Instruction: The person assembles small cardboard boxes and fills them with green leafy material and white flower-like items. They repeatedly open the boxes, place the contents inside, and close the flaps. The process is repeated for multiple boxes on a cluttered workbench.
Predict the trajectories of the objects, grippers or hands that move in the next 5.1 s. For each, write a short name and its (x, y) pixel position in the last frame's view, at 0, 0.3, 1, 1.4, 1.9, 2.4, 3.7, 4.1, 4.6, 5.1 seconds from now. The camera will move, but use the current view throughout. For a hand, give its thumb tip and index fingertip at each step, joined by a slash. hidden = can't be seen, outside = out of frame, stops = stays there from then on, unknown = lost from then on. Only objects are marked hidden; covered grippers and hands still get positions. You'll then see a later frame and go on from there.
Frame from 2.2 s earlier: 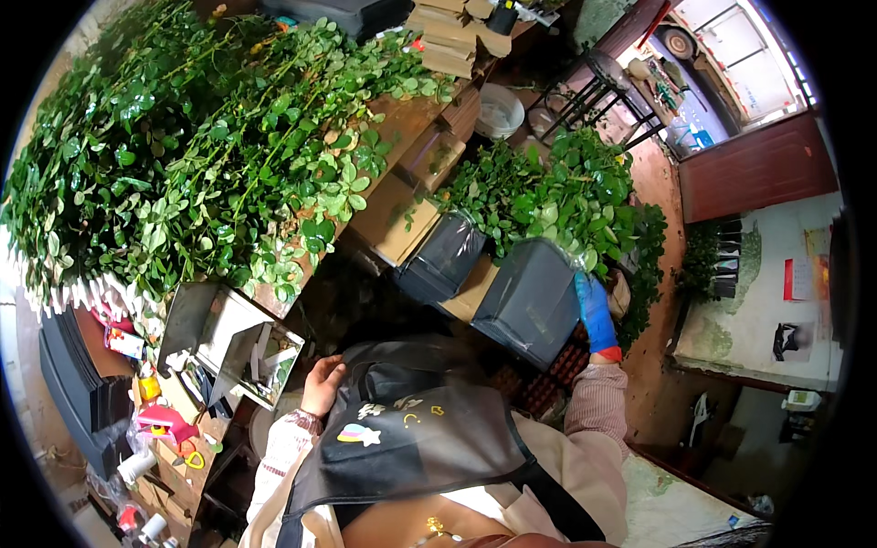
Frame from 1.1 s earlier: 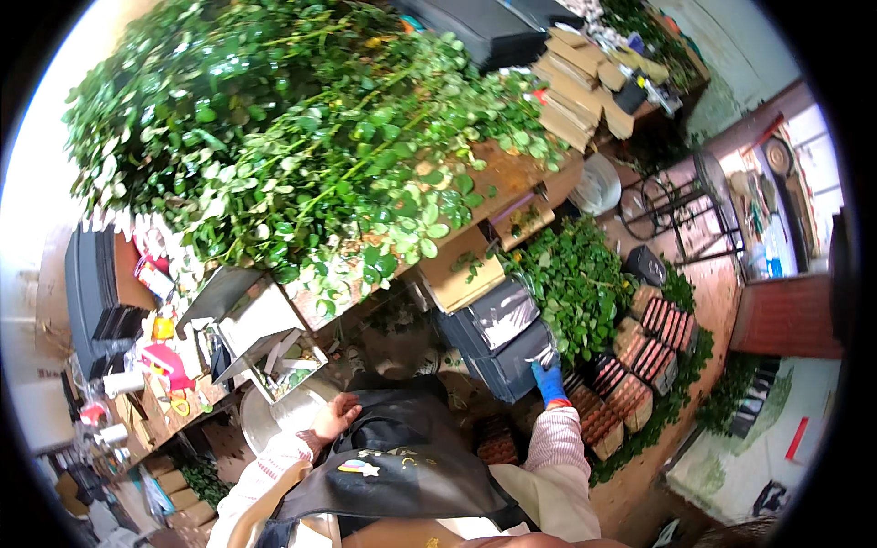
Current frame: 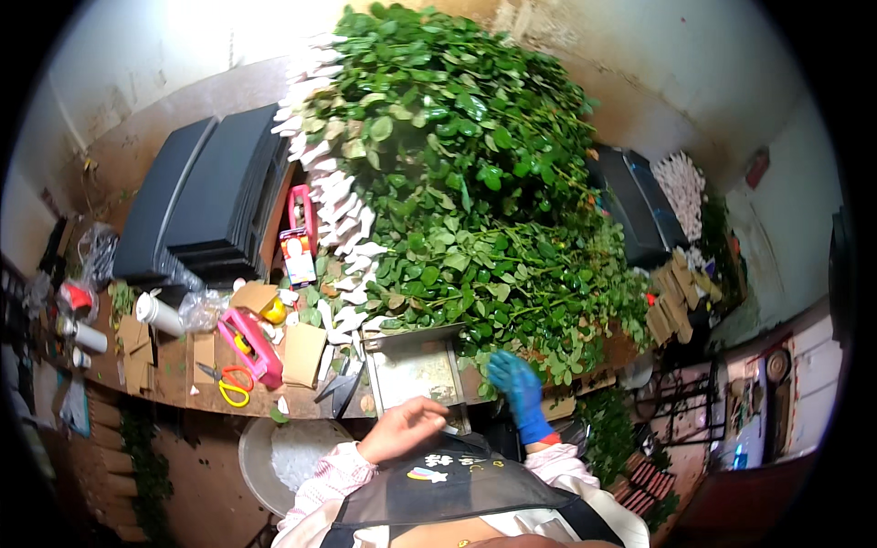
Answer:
brown corrugated cardboard sheet: (558, 406) (558, 406) (525, 414) (553, 400) (598, 453) (718, 389) (408, 371) (415, 387) (424, 372) (425, 348)
left hand: (440, 423)/(445, 411) (451, 439)/(456, 437) (461, 478)/(459, 478) (486, 462)/(486, 460) (590, 434)/(584, 426) (634, 382)/(679, 392) (377, 390)/(361, 399) (420, 400)/(413, 357) (417, 398)/(414, 354) (417, 387)/(414, 356)
right hand: (512, 363)/(501, 352) (557, 415)/(552, 416) (523, 411)/(522, 406) (556, 413)/(554, 413) (589, 509)/(590, 500) (705, 424)/(738, 404) (430, 331)/(428, 328) (418, 358)/(400, 329) (415, 387)/(394, 350) (320, 377)/(303, 362)

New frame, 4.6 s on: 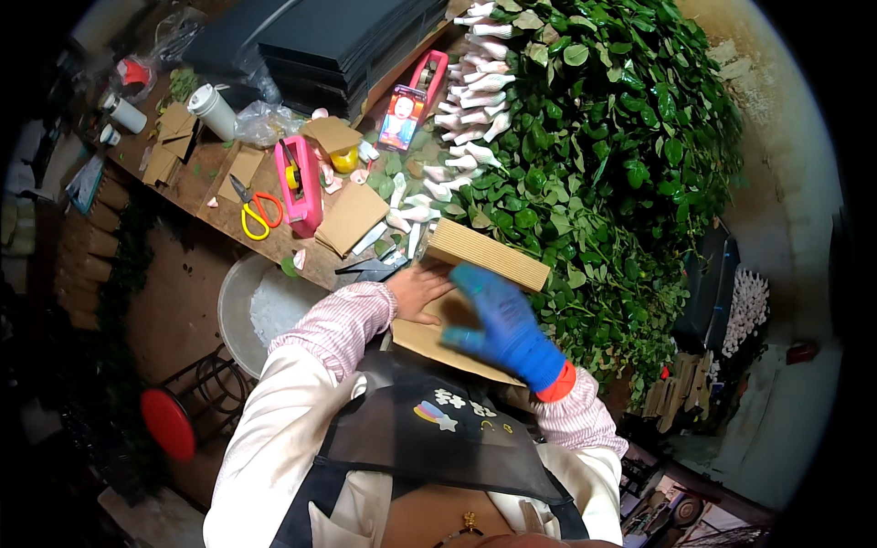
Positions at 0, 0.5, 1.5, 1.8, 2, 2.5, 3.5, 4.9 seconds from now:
brown corrugated cardboard sheet: (459, 304) (471, 280) (464, 295) (469, 296) (462, 293) (473, 304) (470, 300) (475, 296)
small cardboard strip: (352, 216) (340, 220) (438, 299) (433, 297) (434, 302) (437, 303) (432, 293) hidden
left hand: (434, 322)/(458, 280) (440, 311)/(456, 280) (422, 317)/(435, 293) (411, 295)/(428, 284) (419, 309)/(420, 302) (414, 323)/(428, 300) (412, 320)/(425, 300) (420, 313)/(426, 302)
right hand: (453, 323)/(458, 275) (357, 253)/(348, 228) (446, 301)/(453, 312) (436, 297)/(442, 315) (438, 311)/(451, 315) (496, 334)/(497, 325) (528, 366)/(525, 357) (559, 271)/(567, 263)

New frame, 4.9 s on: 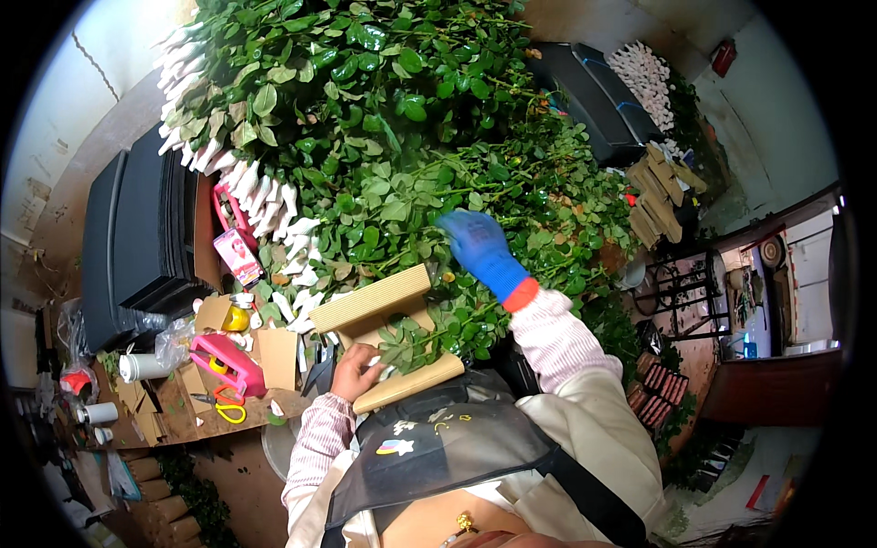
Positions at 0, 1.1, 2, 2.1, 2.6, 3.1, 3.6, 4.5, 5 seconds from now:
leafy rose stem: (445, 230) (448, 299) hidden hidden hidden hidden hidden hidden hidden
leafy rose stem: hidden hidden hidden hidden hidden hidden (439, 161) (412, 191) (438, 295)
left hand: (382, 366)/(380, 355) (375, 361)/(372, 343) (374, 347)/(358, 328) (371, 350)/(356, 330) (367, 354)/(363, 331) (366, 355)/(358, 335) (371, 356)/(362, 336) (376, 352)/(366, 330) (379, 347)/(368, 333)
right hand: (441, 240)/(442, 227) (462, 293)/(457, 285) (498, 275)/(488, 262) (489, 284)/(478, 271) (471, 225)/(471, 218) (475, 227)/(465, 222) (457, 171)/(443, 158) (516, 186)/(510, 171) (471, 295)/(464, 273)

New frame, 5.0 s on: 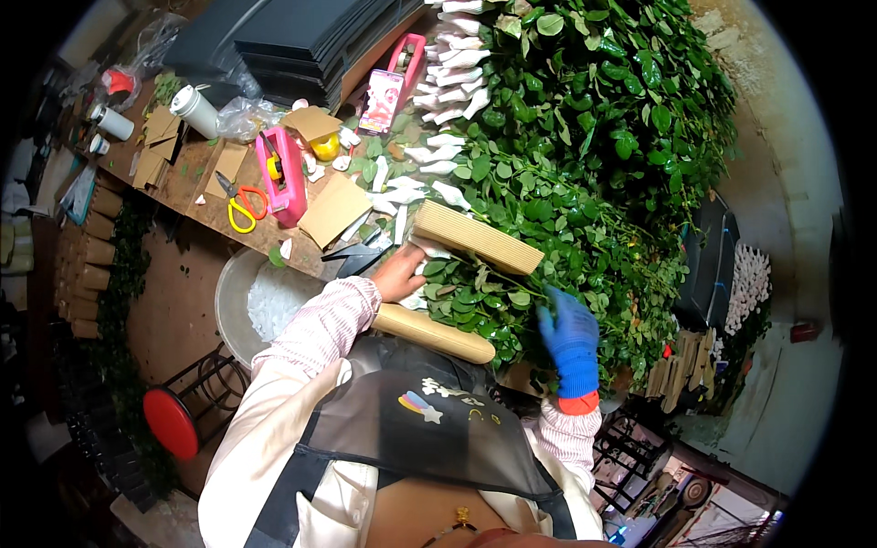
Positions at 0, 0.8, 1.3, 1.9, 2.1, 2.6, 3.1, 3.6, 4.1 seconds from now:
white mesh bud sleeves: (428, 252) (421, 262) (411, 263) (395, 271) (376, 258) (389, 277) (364, 310) (375, 313) (378, 292)
left hand: (421, 278)/(422, 259) (424, 250)/(420, 256) (412, 248)/(407, 255) (405, 264)/(402, 270) (368, 243)/(367, 252) (389, 266)/(381, 277) (396, 301)/(384, 295) (408, 299)/(395, 301) (385, 281)/(382, 285)
right hand: (539, 308)/(547, 288) (459, 280)/(468, 270) (452, 284)/(462, 273) (446, 285)/(457, 277) (441, 296)/(458, 280) (438, 295)/(457, 272) (433, 297)/(438, 288) (426, 311)/(436, 306) (435, 309)/(440, 308)

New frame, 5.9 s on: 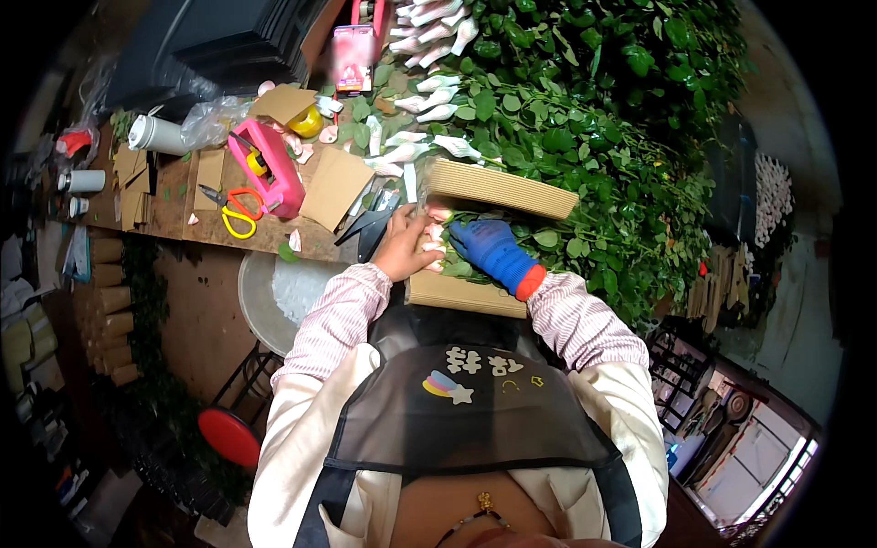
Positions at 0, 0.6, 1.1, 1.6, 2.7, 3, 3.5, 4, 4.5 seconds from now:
large black-backed corrugated sheet: (233, 25) (233, 25) (233, 25) (233, 25) (233, 25) outside outside outside (471, 92)
left hand: (438, 254)/(430, 222) (439, 239)/(427, 219) (442, 228)/(423, 214) (443, 232)/(430, 212) (363, 155)/(355, 144) (245, 42)/(241, 15) (230, 46)/(235, 29) (278, 23)/(275, 29) (439, 289)/(451, 265)
right hand: (453, 242)/(458, 231) (458, 230)/(461, 222) (465, 231)/(460, 216) (467, 235)/(463, 214) (471, 250)/(464, 219) (457, 259)/(452, 228) (459, 246)/(452, 215) (491, 261)/(488, 232) (495, 237)/(494, 216)

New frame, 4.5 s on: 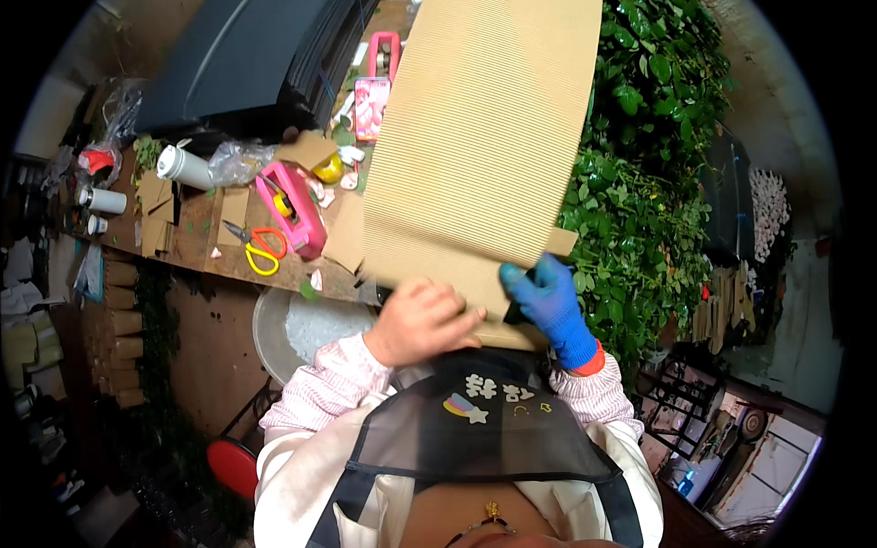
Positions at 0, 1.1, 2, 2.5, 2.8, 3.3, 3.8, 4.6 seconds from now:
large black-backed corrugated sheet: (482, 144) (505, 201) (500, 204) (502, 207) stops
small cardboard strip: (345, 230) (345, 230) (358, 226) (424, 283) (466, 281) (461, 285) (450, 291) (450, 291)
left hand: (455, 323)/(467, 300) (467, 298)/(482, 261) (468, 287)/(471, 269) (476, 292)/(480, 277) (462, 296)/(473, 277) (452, 292)/(456, 281) (402, 228)/(398, 219) (408, 241)/(402, 245)
right hand: (505, 275)/(504, 256) (485, 316)/(480, 301) (368, 241)/(363, 231) (451, 287)/(448, 273) (482, 279)/(483, 284) (473, 281)/(484, 284) (462, 311)/(460, 266) (461, 315)/(460, 272)

